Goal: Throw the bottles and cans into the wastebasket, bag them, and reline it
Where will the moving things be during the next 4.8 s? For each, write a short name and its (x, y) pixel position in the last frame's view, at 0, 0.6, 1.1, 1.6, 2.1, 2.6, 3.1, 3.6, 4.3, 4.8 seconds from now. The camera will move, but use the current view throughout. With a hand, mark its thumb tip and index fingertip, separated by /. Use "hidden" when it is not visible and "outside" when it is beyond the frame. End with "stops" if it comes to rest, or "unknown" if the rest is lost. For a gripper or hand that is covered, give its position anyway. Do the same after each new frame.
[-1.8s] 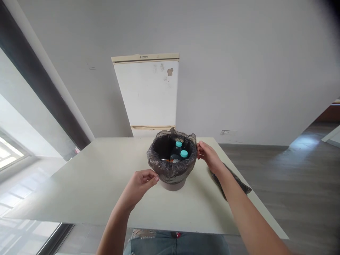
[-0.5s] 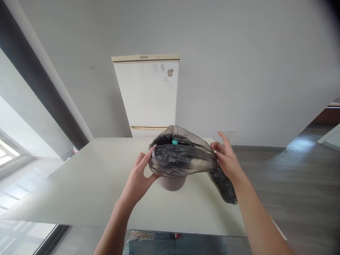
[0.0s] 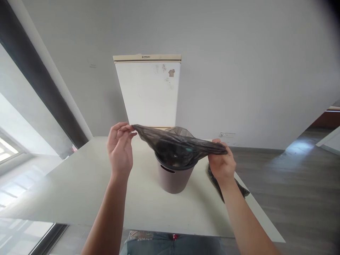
black bag of bottles and cans: (175, 147) (178, 146) (181, 146) (179, 151) (179, 153) (177, 154) (173, 155) (173, 155) (177, 153) (178, 153)
left hand: (131, 133)/(128, 125) (154, 142)/(154, 142) (159, 146)/(158, 138) (153, 128)/(151, 128) (184, 139)/(184, 141) (174, 134)/(173, 132) (173, 138)/(172, 143) (175, 142)/(166, 146) (155, 142)/(156, 141) (173, 136)/(170, 128)
right hand: (219, 149)/(217, 149) (206, 166)/(206, 162) (229, 141)/(227, 143) (219, 135)/(215, 127) (178, 131)/(184, 132) (177, 145)/(181, 147) (181, 145)/(175, 140) (180, 145)/(178, 148) (201, 152)/(203, 159) (189, 141)/(192, 148)

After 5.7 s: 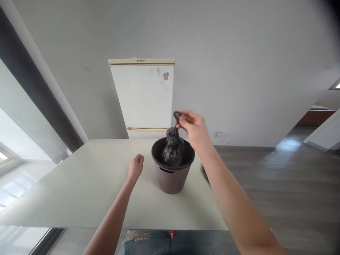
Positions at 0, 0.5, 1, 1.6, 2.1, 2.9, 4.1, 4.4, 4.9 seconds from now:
black bag of bottles and cans: (173, 148) (192, 105) (192, 120) (192, 136) (201, 143) (203, 150) stops
empty black bin liner: (205, 174) (205, 174) (205, 174) (205, 174) (205, 174) (205, 174) (207, 180) (222, 178) (193, 175)
left hand: (143, 158)/(144, 160) (143, 165)/(144, 169) (144, 168)/(144, 172) (144, 168)/(144, 172) (144, 168)/(144, 172) (144, 168)/(144, 172) (144, 168)/(144, 172) (142, 167)/(143, 170) (160, 178)/(167, 180)
right hand: (177, 117)/(177, 114) (227, 18)/(221, 15) unknown

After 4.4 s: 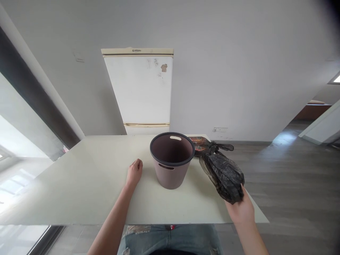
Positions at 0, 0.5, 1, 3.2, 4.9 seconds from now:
empty black bin liner: (224, 175) (198, 175) (160, 184) (127, 216) (168, 165)
left hand: (141, 163)/(142, 167) (160, 175)/(167, 178) (148, 181)/(148, 177) (65, 203)/(69, 205) (160, 167)/(164, 162)
right hand: (240, 183)/(232, 172) (213, 178)/(202, 170) (187, 181)/(176, 176) (194, 175)/(197, 159) unknown

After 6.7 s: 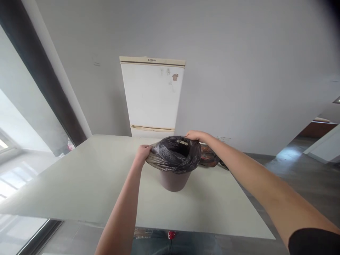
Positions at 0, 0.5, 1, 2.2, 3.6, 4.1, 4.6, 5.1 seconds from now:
empty black bin liner: (174, 154) (175, 156) (177, 158) (177, 159) (180, 161) stops
left hand: (153, 147)/(150, 150) (154, 167)/(154, 168) (158, 163)/(158, 165) (161, 168)/(158, 158) (163, 159)/(160, 147) (174, 172)/(162, 149) (173, 172)/(159, 148) (172, 177)/(157, 152)
right hand: (183, 142)/(186, 141) (199, 148)/(202, 154) (193, 159)/(193, 161) (173, 165)/(171, 163) (179, 143)/(177, 146) unknown

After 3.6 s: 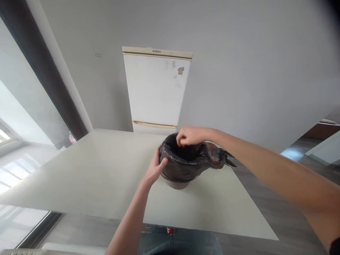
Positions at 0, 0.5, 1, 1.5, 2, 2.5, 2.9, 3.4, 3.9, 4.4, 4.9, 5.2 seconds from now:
mauve plastic wastebasket: (180, 165) (180, 165) (180, 164) (181, 164) (181, 164) (180, 163) (176, 161) (169, 157) stops
empty black bin liner: (183, 159) (184, 158) (184, 157) (183, 156) (183, 158) (182, 157) (178, 155) (171, 151) stops
left hand: (166, 156)/(163, 144) (178, 170)/(165, 146) (176, 170)/(161, 145) (175, 175)/(160, 150) (176, 176)/(164, 151) (168, 178)/(161, 157) (166, 174)/(160, 157) (151, 166)/(148, 159) (145, 163)/(137, 168) stops

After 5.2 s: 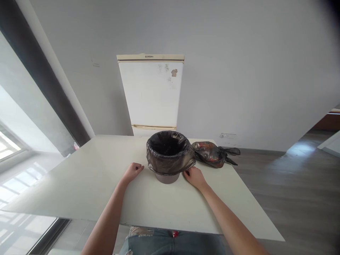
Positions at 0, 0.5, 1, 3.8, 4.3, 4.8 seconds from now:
mauve plastic wastebasket: (168, 159) (168, 159) (168, 159) (167, 155) (173, 148) (176, 145)
black bag of bottles and cans: (209, 154) (209, 154) (209, 154) (211, 154) (216, 166) (205, 179)
empty black bin liner: (169, 152) (169, 152) (169, 152) (169, 149) (175, 141) (177, 139)
left hand: (144, 167)/(135, 170) (144, 167)/(136, 170) (144, 166)/(136, 171) (170, 174)/(155, 161) (175, 163)/(161, 150) (175, 161)/(163, 147)
right hand: (185, 171)/(186, 176) (185, 171)/(186, 176) (186, 171)/(187, 176) (227, 157)/(227, 156) (234, 167)/(235, 167) (224, 173)/(224, 171)

